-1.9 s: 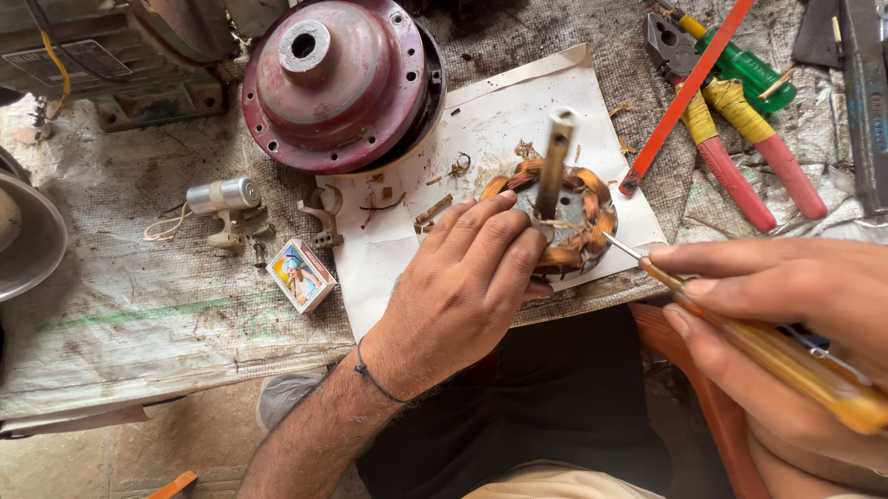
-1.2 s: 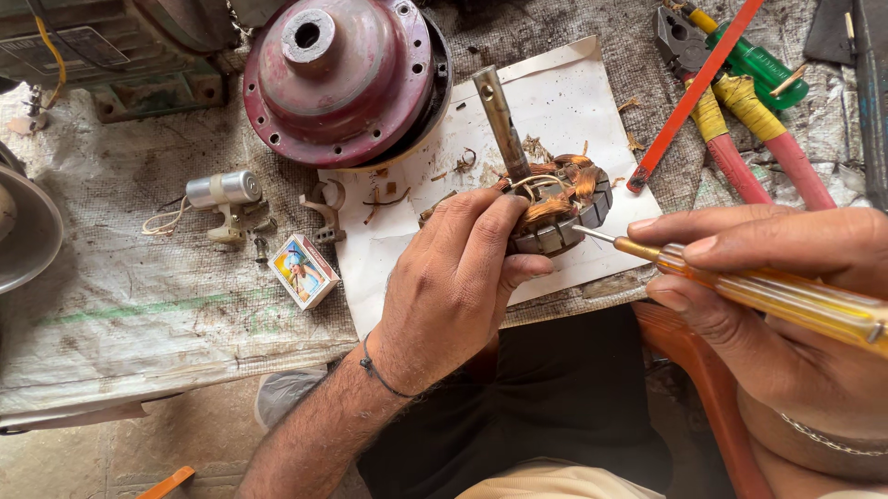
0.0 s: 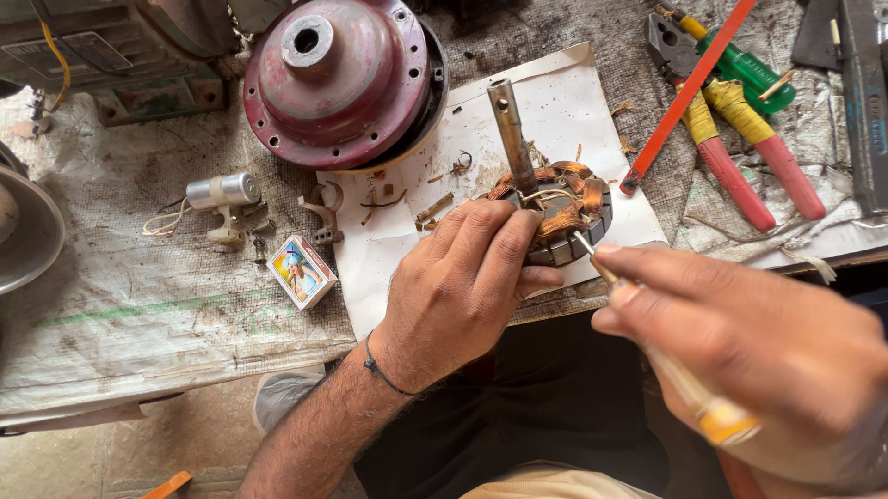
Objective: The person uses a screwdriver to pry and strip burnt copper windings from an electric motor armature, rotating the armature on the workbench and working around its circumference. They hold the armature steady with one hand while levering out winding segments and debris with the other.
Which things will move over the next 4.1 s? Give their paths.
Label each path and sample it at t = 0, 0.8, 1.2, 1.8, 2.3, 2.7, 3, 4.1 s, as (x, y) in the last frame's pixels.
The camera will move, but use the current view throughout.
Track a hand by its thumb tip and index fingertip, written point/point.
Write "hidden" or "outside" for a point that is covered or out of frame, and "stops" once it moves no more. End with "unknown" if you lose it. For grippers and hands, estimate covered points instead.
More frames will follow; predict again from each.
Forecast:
motor armature with copper windings and steel shaft: (538, 205) (532, 199) (535, 199) (537, 207) (538, 213) (539, 227) (539, 228) (533, 223)
screwdriver with translucent amber handle: (663, 353) (716, 328) (684, 322) (637, 316) (660, 309) (644, 336) (636, 334) (657, 353)
left hand: (555, 274)/(528, 212) (544, 262)/(522, 200) (552, 264)/(527, 201) (553, 280)/(544, 222) (544, 270)/(547, 227) (556, 294)/(543, 254) (536, 285)/(539, 274) (532, 280)/(533, 265)
right hand: (631, 326)/(631, 284) (643, 300)/(672, 261) (615, 292)/(659, 273) (587, 300)/(608, 273) (600, 287)/(644, 272) (595, 306)/(624, 283) (601, 305)/(630, 294) (609, 322)/(650, 311)

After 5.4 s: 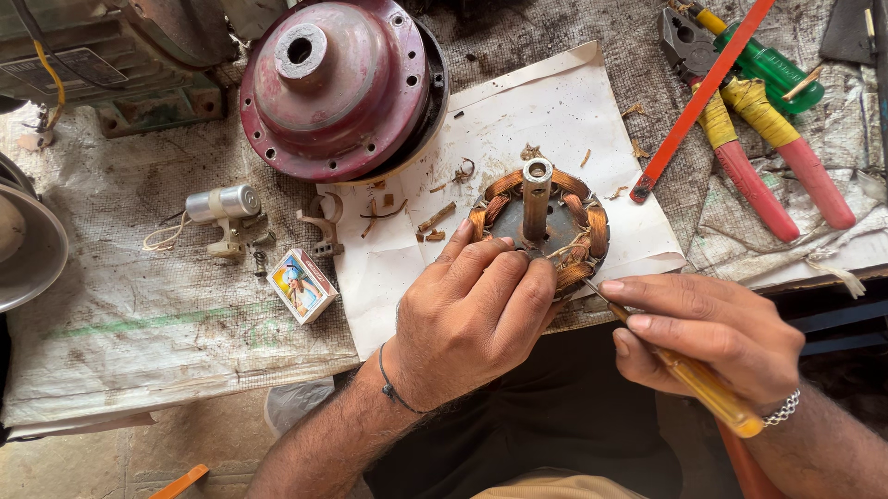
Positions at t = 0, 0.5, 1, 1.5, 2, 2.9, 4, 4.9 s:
screwdriver with translucent amber handle: (670, 356) (676, 350) (669, 351) (661, 352) (680, 344) (680, 324) (695, 319) (710, 318)
left hand: (548, 291)/(543, 260) (545, 295)/(557, 289) (550, 306)/(561, 311) (551, 315)/(555, 302) (552, 312)/(557, 300) (546, 302)/(554, 280) (536, 291)/(543, 274) (548, 307)/(557, 292)
right hand: (614, 327)/(644, 311) (622, 317)/(638, 300) (620, 319)/(635, 303) (599, 323)/(622, 302) (610, 311)/(615, 292) (597, 306)/(606, 284) (627, 295)/(633, 278) (648, 296)/(649, 276)

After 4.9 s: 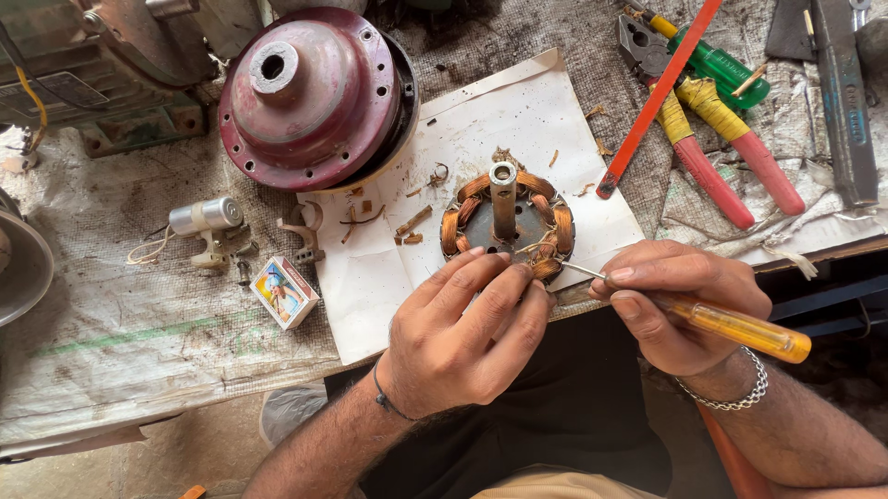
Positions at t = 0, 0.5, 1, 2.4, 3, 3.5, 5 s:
screwdriver with translucent amber handle: (685, 308) (689, 301) (694, 292) (707, 296) (698, 302) (706, 292) (718, 309)
left hand: (530, 305)/(537, 289) (532, 292)/(537, 269) (525, 283)/(508, 252) (561, 295)/(520, 221) (555, 294)/(514, 217) (559, 298)/(522, 225) (574, 306)/(549, 231)
right hand: (627, 289)/(627, 271) (626, 280)/(633, 261) (621, 256)/(649, 242) (605, 269)/(625, 237) (597, 275)/(614, 241) (609, 282)/(627, 247) (633, 301)/(656, 261)

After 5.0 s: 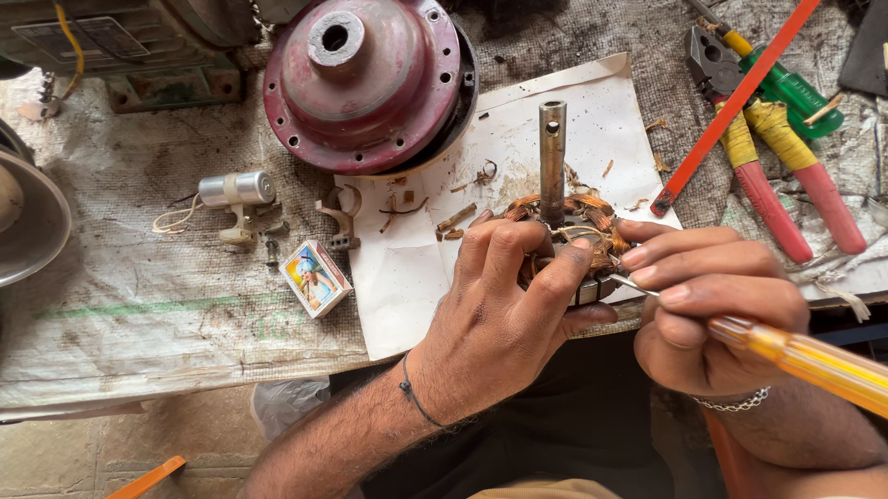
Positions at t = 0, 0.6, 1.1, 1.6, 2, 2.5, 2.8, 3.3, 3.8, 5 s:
motor armature with copper windings and steel shaft: (556, 236) (558, 235) (559, 235) (562, 239) (565, 237) (550, 230) (540, 224) (539, 224) (532, 223) (522, 237)
screwdriver with translucent amber handle: (760, 341) (725, 369) (733, 391) (727, 389) (755, 353) (759, 377) (745, 357) (732, 353) (713, 346) (672, 365)
left hand: (596, 319)/(587, 242) (598, 317)/(588, 244) (599, 320)/(593, 248) (610, 326)/(600, 251) (613, 321)/(601, 248) (591, 310)/(568, 226) (578, 297)/(544, 224) (577, 299)/(542, 226) (565, 288)/(528, 221) (525, 298)/(506, 246)
right hand: (670, 323)/(696, 284) (606, 292)/(634, 274) (605, 322)/(662, 293) (620, 324)/(667, 296) (634, 300)/(668, 278) (645, 338)/(675, 294) (638, 316)/(698, 286) (629, 310)/(704, 284) (607, 304)/(690, 284) (578, 321)/(652, 302)

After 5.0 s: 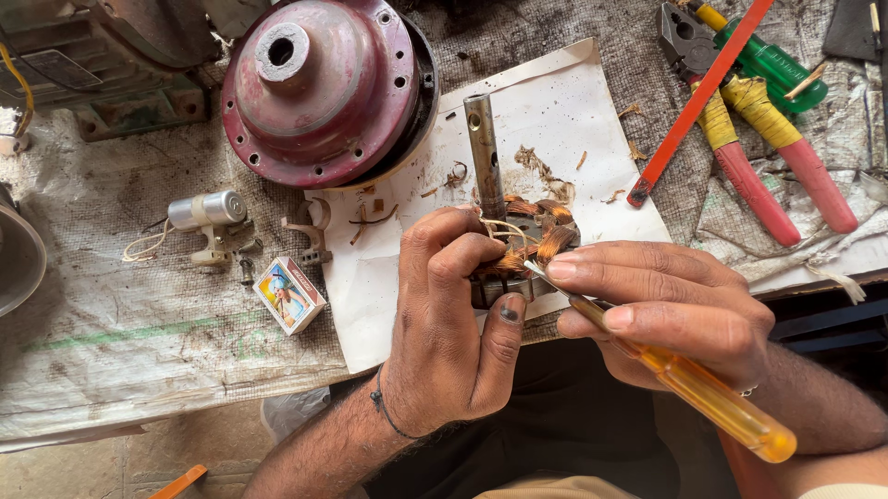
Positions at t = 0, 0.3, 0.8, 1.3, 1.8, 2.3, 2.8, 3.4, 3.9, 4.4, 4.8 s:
motor armature with copper windings and steel shaft: (504, 236) (504, 236) (517, 227) (525, 220) (535, 217) (513, 221) (509, 237) (507, 241) (506, 245) (509, 233) (509, 231)
screwdriver with translucent amber handle: (659, 360) (656, 360) (701, 341) (696, 327) (699, 293) (690, 327) (676, 353) (647, 369) (653, 370) (666, 337) (659, 267)
left hand: (512, 297)/(487, 246) (509, 298)/(488, 248) (550, 294)/(512, 233) (565, 296)/(547, 214) (577, 297)/(563, 215) (533, 288)/(510, 224) (500, 319)/(495, 244) (528, 327)/(488, 249) (543, 315)/(493, 252) (525, 316)/(502, 262) (525, 311)/(503, 269)
right hand: (565, 319)/(635, 298) (566, 319)/(639, 304) (597, 301)/(688, 280) (600, 272)/(680, 259) (619, 247)/(699, 231) (607, 280)/(683, 258) (581, 304)/(667, 293) (559, 323)/(632, 313) (562, 320)/(642, 312) (576, 295)/(655, 278) (569, 288)/(629, 242)

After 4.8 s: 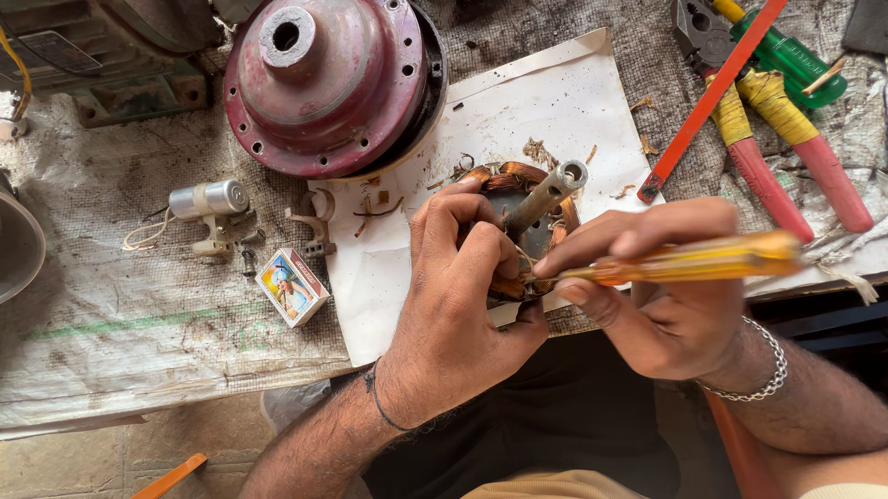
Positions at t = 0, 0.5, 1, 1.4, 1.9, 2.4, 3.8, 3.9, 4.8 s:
screwdriver with translucent amber handle: (666, 265) (659, 292) (673, 284) (664, 254) (642, 212) (644, 217) (606, 322) (599, 316) (603, 314)
left hand: (528, 306)/(507, 264) (537, 311)/(529, 252) (535, 309)/(522, 256) (535, 310)/(524, 251) (545, 304)/(526, 251) (547, 301)/(525, 255) (493, 297)/(449, 147) stops
right hand: (574, 284)/(636, 239) (566, 296)/(619, 256) (577, 291)/(643, 247) (572, 273)/(628, 230) (579, 256)/(610, 206) (575, 263)/(608, 211) (532, 305)/(547, 285) (531, 303)/(546, 283) (526, 298)/(549, 275)

